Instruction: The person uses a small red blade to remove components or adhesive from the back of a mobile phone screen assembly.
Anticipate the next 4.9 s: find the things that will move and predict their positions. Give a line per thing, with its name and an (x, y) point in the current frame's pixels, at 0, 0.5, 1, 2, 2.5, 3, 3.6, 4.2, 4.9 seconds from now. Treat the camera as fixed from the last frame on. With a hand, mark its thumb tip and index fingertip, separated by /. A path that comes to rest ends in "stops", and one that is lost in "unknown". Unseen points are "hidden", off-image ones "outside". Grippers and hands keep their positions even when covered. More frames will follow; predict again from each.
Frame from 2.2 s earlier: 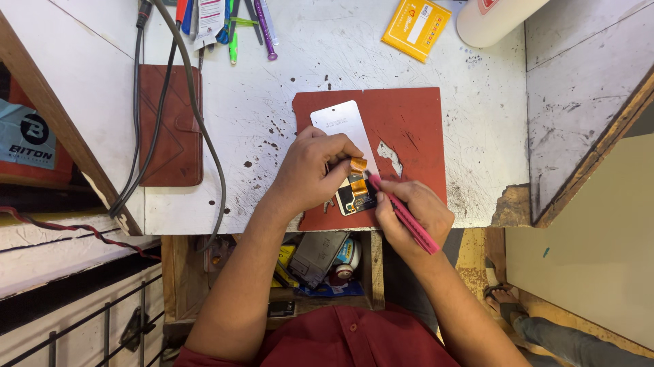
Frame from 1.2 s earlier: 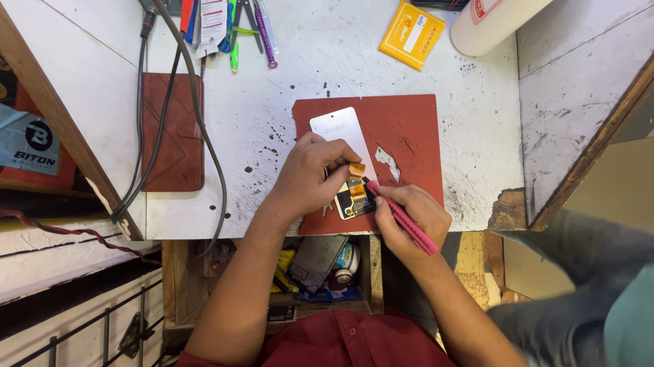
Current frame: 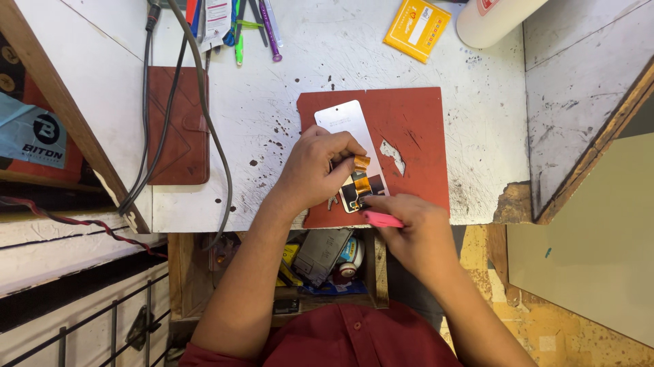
pink-red utility knife: (384, 219) (392, 217) (368, 232) (500, 209) (418, 196) (408, 205) stops
right hand: (373, 221)/(368, 200) (386, 214)/(383, 200) (368, 220)/(359, 204) (506, 203)/(467, 207) (394, 179)/(402, 172) (386, 183)/(390, 180) stops

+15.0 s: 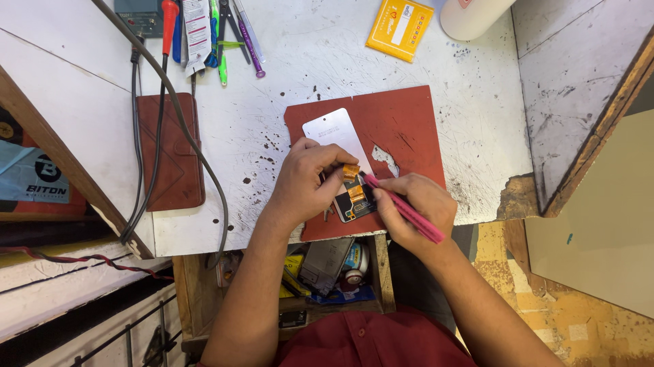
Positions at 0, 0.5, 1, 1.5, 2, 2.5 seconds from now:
right hand: (378, 190)/(384, 187) (379, 187)/(387, 189) (371, 198)/(384, 182) (369, 199)/(384, 180) stops

